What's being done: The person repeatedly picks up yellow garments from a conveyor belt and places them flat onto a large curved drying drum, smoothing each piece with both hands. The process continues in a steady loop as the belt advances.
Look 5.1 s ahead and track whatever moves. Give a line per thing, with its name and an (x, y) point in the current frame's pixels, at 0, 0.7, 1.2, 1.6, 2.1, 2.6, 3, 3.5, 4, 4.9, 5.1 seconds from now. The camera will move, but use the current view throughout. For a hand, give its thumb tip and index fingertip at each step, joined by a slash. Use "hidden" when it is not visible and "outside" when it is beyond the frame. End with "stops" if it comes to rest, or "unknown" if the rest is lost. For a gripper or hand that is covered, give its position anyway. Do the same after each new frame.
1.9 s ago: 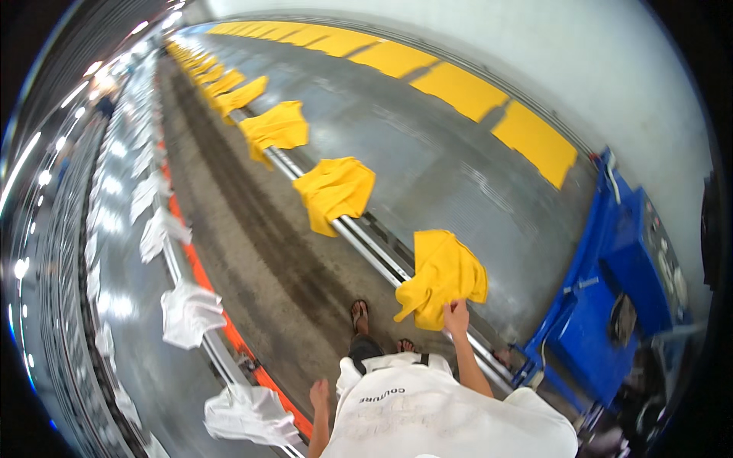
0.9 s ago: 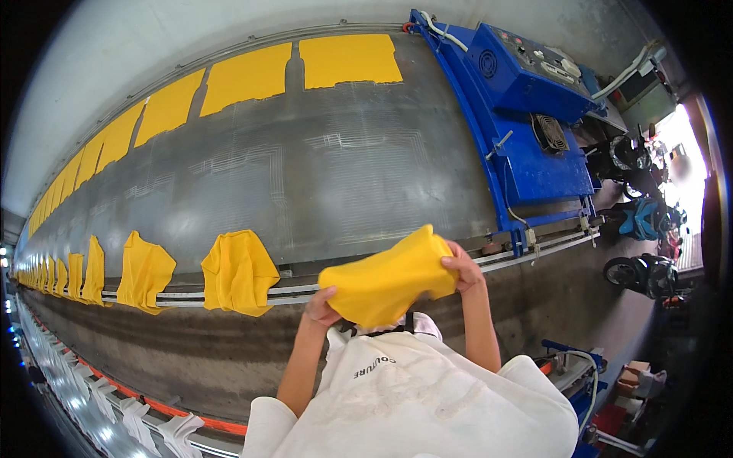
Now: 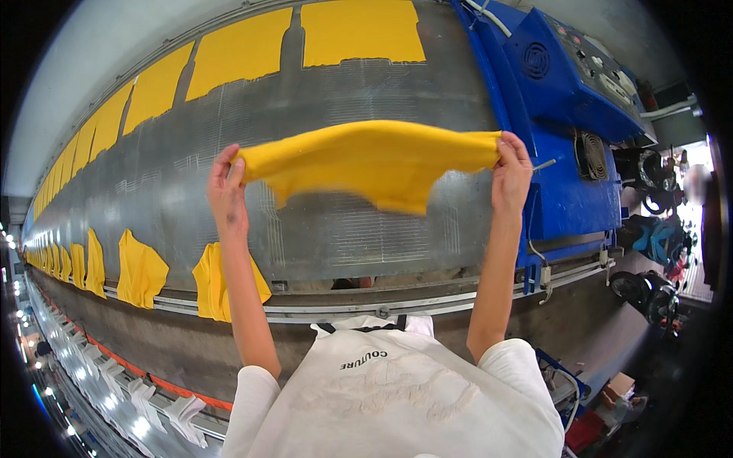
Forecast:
yellow shirt panel: (366, 163) (376, 212) (373, 208) (374, 209) (374, 210) (372, 208) (376, 215) (375, 215) (374, 207) stops
left hand: (240, 159)/(234, 146) (303, 251)/(295, 227) (304, 259)/(295, 236) (302, 259)/(295, 237) (304, 260)/(298, 238) (308, 278)/(305, 260) (298, 290)/(301, 277) (293, 289)/(297, 275) (307, 263)/(303, 254) (370, 178)/(362, 152) (374, 166)/(365, 143)
right hand: (500, 141)/(502, 132) (477, 238)/(474, 232) (469, 249)/(466, 244) (464, 253)/(462, 247) (467, 251)/(465, 245) (455, 255)/(459, 251) (465, 257)/(467, 257) (457, 258)/(460, 255) (450, 226)/(454, 225) (367, 173)/(371, 146) (369, 165)/(372, 141)

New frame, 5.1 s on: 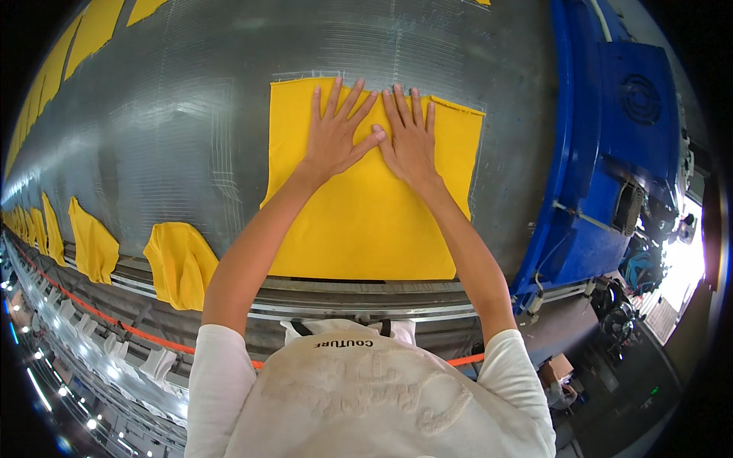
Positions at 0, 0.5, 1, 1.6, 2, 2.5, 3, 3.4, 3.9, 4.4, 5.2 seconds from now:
yellow shirt panel: (369, 189) (361, 184) (375, 184) (376, 185) (374, 184) (377, 188) (372, 181) (372, 183) (369, 184) (371, 193) (353, 199)
left hand: (384, 134)/(376, 95) (334, 130)/(330, 87) (367, 134)/(362, 95) (366, 134)/(365, 98) (365, 132)/(364, 97) (365, 129)/(363, 95) (430, 199)/(434, 160) (472, 204)/(483, 172) (457, 270)/(471, 241) (345, 211)/(333, 177) (228, 309)/(206, 306)
right hand: (376, 128)/(388, 93) (374, 129)/(388, 92) (401, 145)/(419, 108) (415, 132)/(423, 93) (447, 143)/(448, 106) (484, 177)/(486, 177) (468, 206)/(471, 204) (461, 231)/(473, 223) (467, 252)/(483, 242) (471, 267)/(483, 259) (336, 276)/(344, 273)

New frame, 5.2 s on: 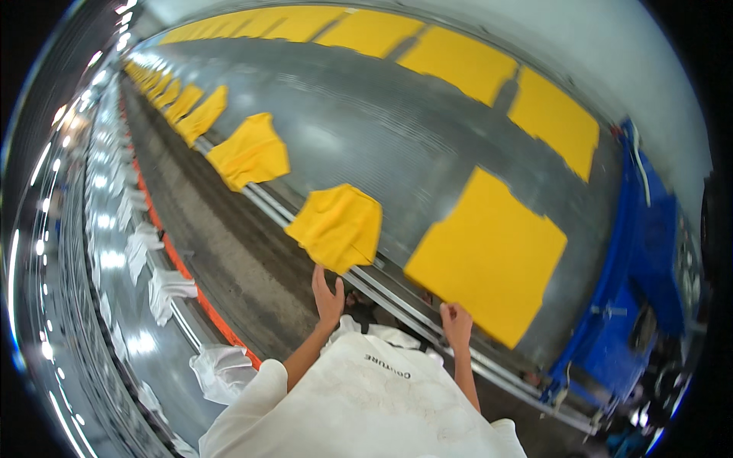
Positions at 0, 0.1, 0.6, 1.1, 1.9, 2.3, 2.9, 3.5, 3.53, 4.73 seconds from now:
yellow shirt panel: (337, 227) (337, 227) (335, 233) (264, 229) (285, 182) (349, 100) (374, 132) (373, 174) (374, 175) (378, 182)
left hand: (339, 281)/(322, 265) (326, 284)/(320, 277) (305, 285)/(310, 282) (316, 297)/(338, 290) (252, 143)/(266, 141) (297, 66)/(305, 74) (309, 131)/(318, 122) (300, 177)/(310, 166) (301, 177)/(311, 167) (294, 194)/(302, 187)
right hand: (444, 305)/(447, 309) (417, 298)/(423, 302) (367, 219)/(379, 214) (308, 197)/(300, 193) (383, 193)/(406, 182) (482, 126)/(489, 123) (450, 198)/(453, 192) (420, 251)/(424, 242) (421, 251)/(424, 243) (409, 260)/(413, 265)

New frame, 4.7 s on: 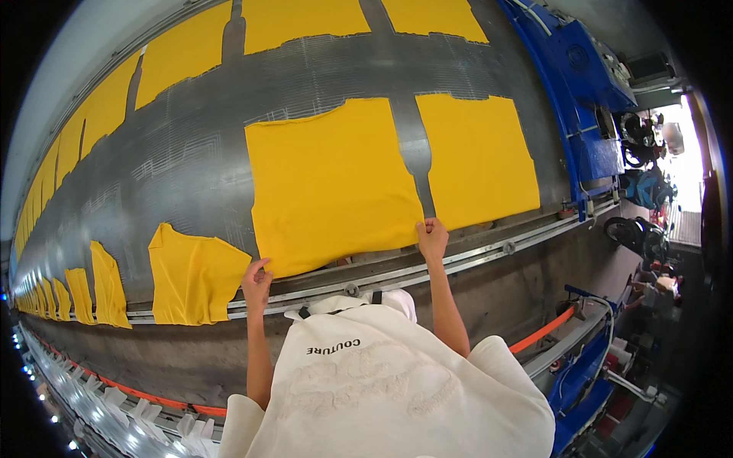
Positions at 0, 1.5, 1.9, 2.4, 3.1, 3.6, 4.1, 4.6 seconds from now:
left hand: (270, 274)/(269, 261) (257, 145)/(245, 131) (281, 147)/(278, 124) (295, 158)/(290, 130) (283, 150)/(271, 127) (324, 147)/(324, 121) (348, 154)/(344, 125) (364, 132)/(358, 105)
right hand: (419, 223)/(424, 224) (368, 212)/(374, 199) (350, 220)/(365, 196) (354, 225)/(368, 198) (362, 221)/(375, 198) (360, 222)/(374, 200) stops

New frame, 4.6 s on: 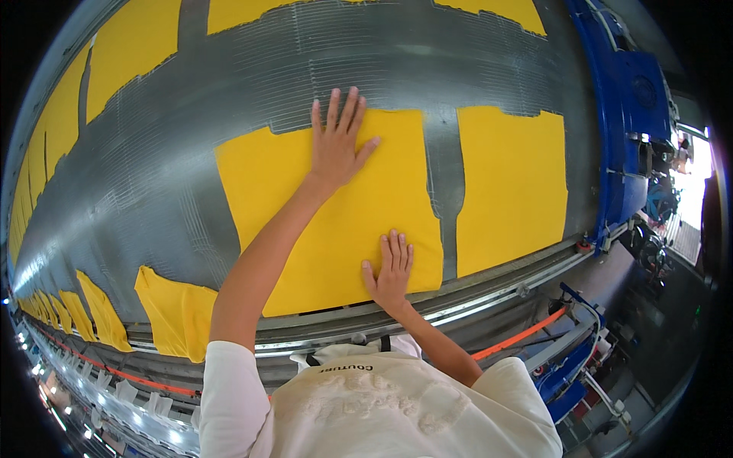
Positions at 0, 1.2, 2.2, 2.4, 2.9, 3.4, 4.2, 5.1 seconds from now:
yellow shirt panel: (338, 212) (329, 210) (335, 211) (333, 211) (332, 218) (335, 226) (326, 224) (326, 224)
yellow shirt panel: (175, 315) (175, 315) (175, 315) (175, 315) (175, 315) (175, 315) (175, 315) (187, 325)
left hand: (383, 149)/(376, 109) (391, 225)/(391, 188) (432, 273)/(443, 242) (420, 295)/(429, 266) (273, 277)/(243, 265) (316, 190)/(291, 157) (250, 349)/(249, 337) (178, 322)/(182, 313)
right hand: (368, 263)/(386, 239) (422, 194)/(429, 189) (431, 284)/(435, 286) (436, 281)/(439, 281) (436, 272)/(441, 270) (447, 316)/(456, 310) (308, 281)/(315, 273) (220, 350)/(218, 324)

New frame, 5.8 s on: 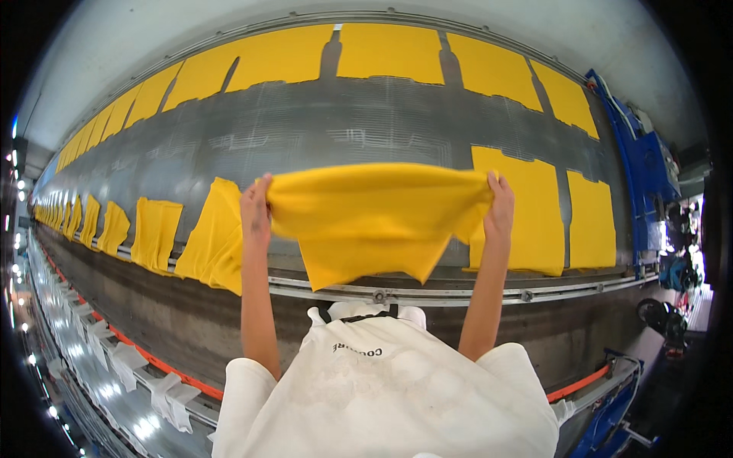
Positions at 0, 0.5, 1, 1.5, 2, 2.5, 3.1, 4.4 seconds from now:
yellow shirt panel: (376, 218) (393, 153) (384, 202) (385, 204) (385, 205) (384, 202) (385, 199) (382, 196)
left hand: (266, 177)/(269, 191) (296, 181)/(297, 164) (311, 243)/(308, 227) (314, 248)/(312, 232) (313, 265)/(315, 255) (323, 257)/(318, 240) (366, 166)/(360, 143) (401, 177)/(398, 154)
right hand: (493, 174)/(488, 171) (485, 173)/(484, 175) (456, 236)/(457, 239) (459, 241)/(462, 242) (455, 265)/(461, 265) (463, 263)/(468, 260) (455, 250)/(458, 247) (411, 161)/(416, 141)

